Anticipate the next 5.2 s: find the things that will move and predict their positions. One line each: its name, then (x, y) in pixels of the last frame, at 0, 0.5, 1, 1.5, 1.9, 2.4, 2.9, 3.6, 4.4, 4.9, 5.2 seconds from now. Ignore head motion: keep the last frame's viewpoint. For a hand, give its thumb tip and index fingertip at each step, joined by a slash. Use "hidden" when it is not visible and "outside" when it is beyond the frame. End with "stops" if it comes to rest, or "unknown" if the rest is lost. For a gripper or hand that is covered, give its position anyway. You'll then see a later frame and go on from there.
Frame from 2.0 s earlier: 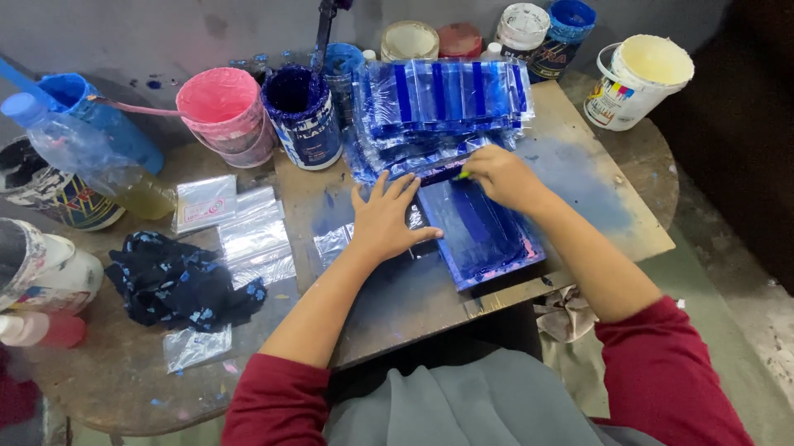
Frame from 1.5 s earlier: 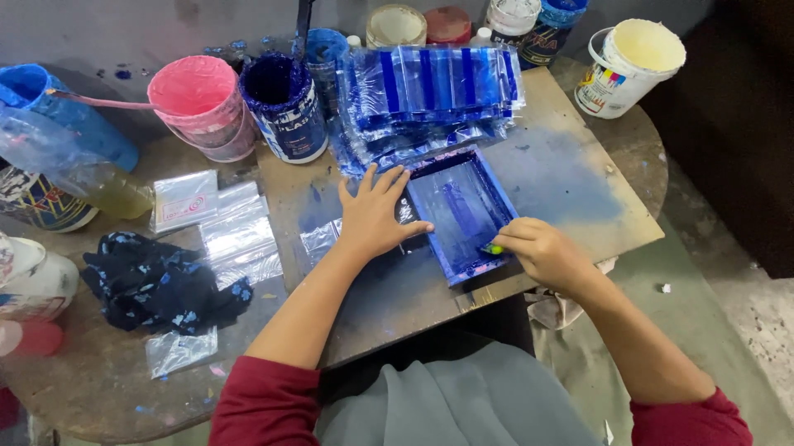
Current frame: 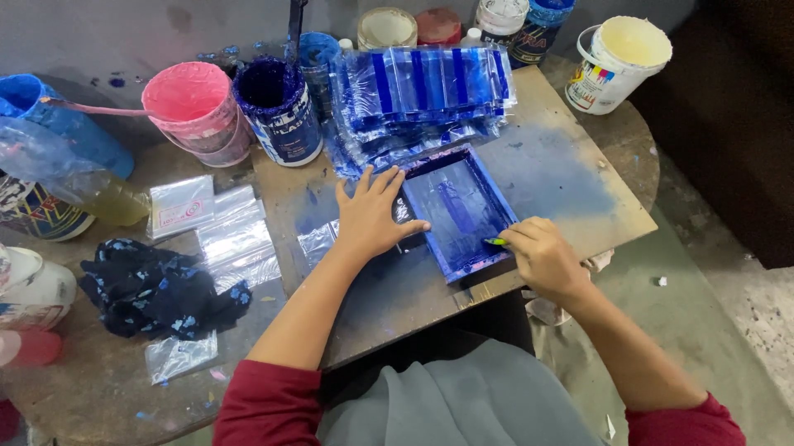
small yellow-green squeegee: (495, 243) (461, 241) (468, 238) (480, 250) (471, 238) (481, 232) (477, 235) (460, 182) (470, 195) (464, 188) (492, 241)
right hand: (508, 240)/(501, 240) (464, 248)/(464, 242) (483, 239)/(479, 238) (497, 250)/(488, 245) (488, 233)/(475, 233) (500, 228)/(485, 229) (495, 230)/(482, 232) (470, 172)/(465, 179) (477, 190)/(473, 199) (473, 181)/(465, 187) (508, 236)/(493, 236)

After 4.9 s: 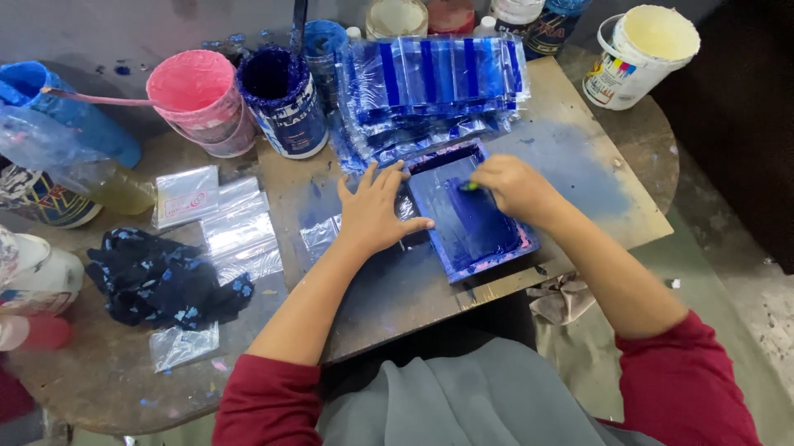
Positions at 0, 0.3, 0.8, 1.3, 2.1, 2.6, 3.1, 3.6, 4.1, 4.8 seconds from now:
small yellow-green squeegee: (470, 186) (498, 242) (445, 166) (470, 228) (445, 273) stops
blue screen printing frame: (469, 209) (469, 209) (469, 209) (469, 209) (469, 209) (467, 210) (469, 207) (470, 205) (478, 199) (528, 170)
left hand: (435, 223)/(407, 180) (435, 223)/(406, 181) (434, 223)/(407, 182) (433, 223)/(406, 181) (429, 222)/(403, 175) (397, 234)/(402, 215) (390, 242)/(403, 226) (388, 244)/(407, 228) stops
right hand: (481, 177)/(472, 183) (515, 235)/(500, 235) (449, 164)/(448, 167) (485, 220)/(469, 223) (526, 177)/(520, 169) (498, 187)/(503, 179) (501, 186)/(504, 179) (501, 187)/(502, 179) (509, 181)/(512, 172) (568, 152)/(568, 149)

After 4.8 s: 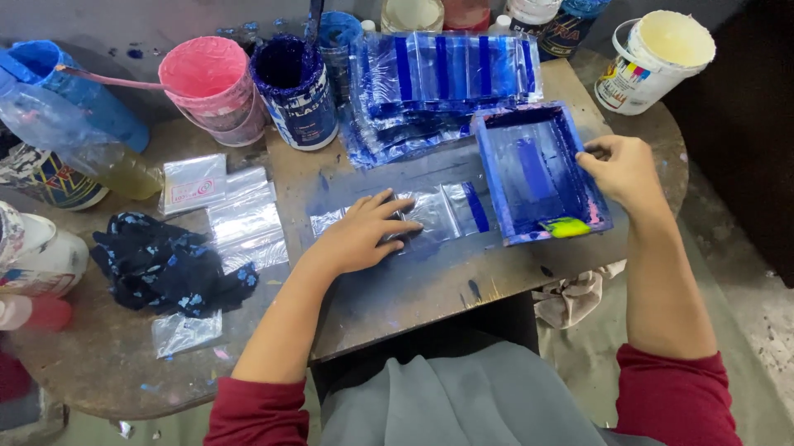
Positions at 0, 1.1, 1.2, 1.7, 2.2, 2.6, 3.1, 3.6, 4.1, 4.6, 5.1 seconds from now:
blue screen printing frame: (541, 172) (428, 220) (429, 218) (429, 220) (427, 220) (427, 221) (430, 216) (434, 217) stops
clear plastic bag strip: (402, 222) (402, 222) (402, 222) (402, 222) (402, 222) (402, 222) (402, 222) (402, 222) (402, 222) (381, 233) (380, 236)
left hand: (400, 243)/(421, 228) (378, 243)/(363, 203) (379, 244)/(363, 203) (380, 245)/(366, 206) (380, 245)/(366, 204) (379, 243)/(365, 204) (379, 239)/(368, 200) (386, 238)/(374, 201) (386, 239)/(374, 202) (352, 238)/(349, 210) (344, 253)/(345, 218)
right hand: (582, 156)/(581, 153) (456, 196)/(463, 187) (457, 195)/(466, 187) (457, 200)/(466, 191) (460, 201)/(465, 190) (467, 189)/(462, 188) (469, 189)/(469, 184) (472, 194)/(469, 187) (473, 197)/(471, 189) (502, 176)/(495, 167) (493, 194)/(482, 181)

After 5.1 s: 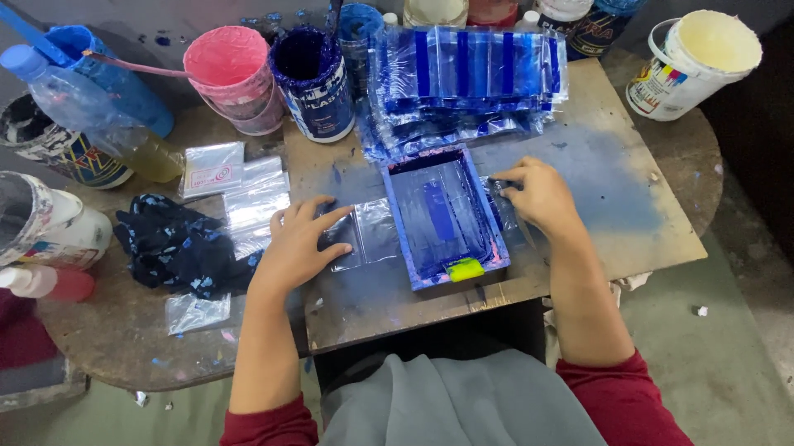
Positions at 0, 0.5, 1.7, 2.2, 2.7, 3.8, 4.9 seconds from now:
left hand: (349, 245)/(352, 210) (341, 247)/(340, 213) (341, 247)/(340, 211) (338, 247)/(336, 212) (334, 249)/(333, 214) (332, 251)/(330, 213) (407, 246)/(393, 180)
right hand: (505, 195)/(496, 181) (500, 194)/(494, 179) (508, 197)/(497, 181) (509, 195)/(497, 179) (508, 201)/(496, 183) (508, 197)/(497, 180) (473, 288)/(460, 264)

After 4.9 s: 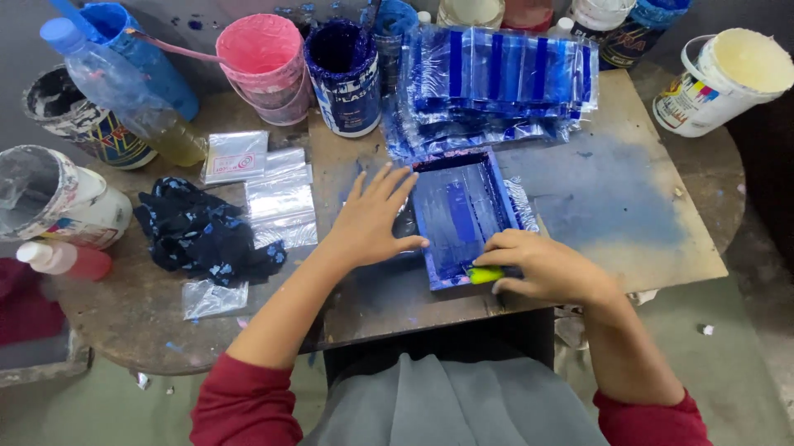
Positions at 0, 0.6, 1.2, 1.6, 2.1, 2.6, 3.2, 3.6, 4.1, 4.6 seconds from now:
small yellow-green squeegee: (485, 274) (460, 177) (479, 203) (476, 179) (490, 244) (470, 210) (475, 258) (450, 168) (432, 179) (463, 270)
left hand: (428, 244)/(418, 178) (435, 242)/(418, 190) (435, 250)/(416, 198) (435, 252)/(415, 198) (435, 252)/(414, 197) (435, 252)/(415, 197) (434, 252)/(414, 197) (436, 252)/(414, 194) (435, 252)/(412, 184) (435, 253)/(414, 191)
right hand: (493, 291)/(481, 266) (469, 179)/(464, 176) (489, 201)/(482, 202) (491, 174)/(483, 177) (510, 252)/(499, 247) (471, 218)/(469, 211) (484, 261)/(482, 258) (459, 173)/(458, 170) (443, 180)/(437, 180) (473, 272)/(460, 269)

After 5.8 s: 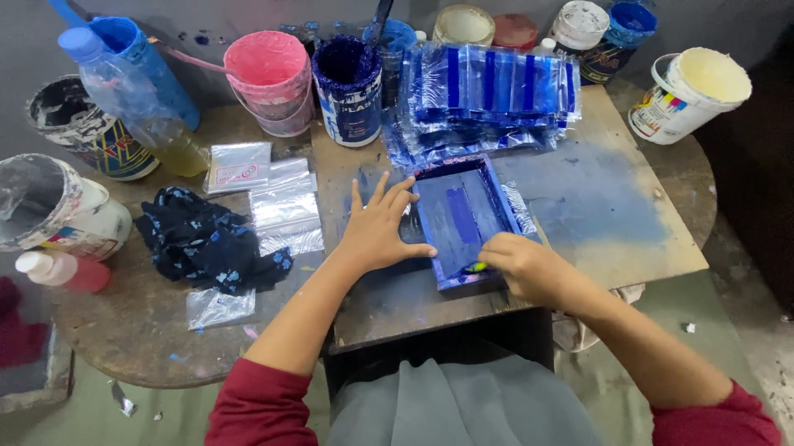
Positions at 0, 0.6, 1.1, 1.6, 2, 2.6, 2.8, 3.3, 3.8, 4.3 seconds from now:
small yellow-green squeegee: (476, 268) (469, 200) (491, 223) (474, 195) (496, 259) (452, 191) (447, 183) (476, 256) (427, 177) (427, 204)
left hand: (439, 254)/(416, 204) (440, 254)/(415, 204) (440, 255)/(415, 204) (439, 254)/(415, 205) (439, 255)/(414, 205) (439, 256)/(415, 205) (439, 255)/(415, 204) (436, 255)/(414, 205) (432, 228)/(410, 172) (433, 240)/(414, 180)
right hand: (496, 260)/(480, 262) (483, 195)/(473, 197) (499, 222)/(492, 220) (491, 191)/(484, 193) (517, 263)/(507, 259) (462, 186)/(459, 190) (458, 179)/(453, 183) (492, 251)/(480, 252) (434, 178)/(434, 177) (444, 200)/(432, 203)

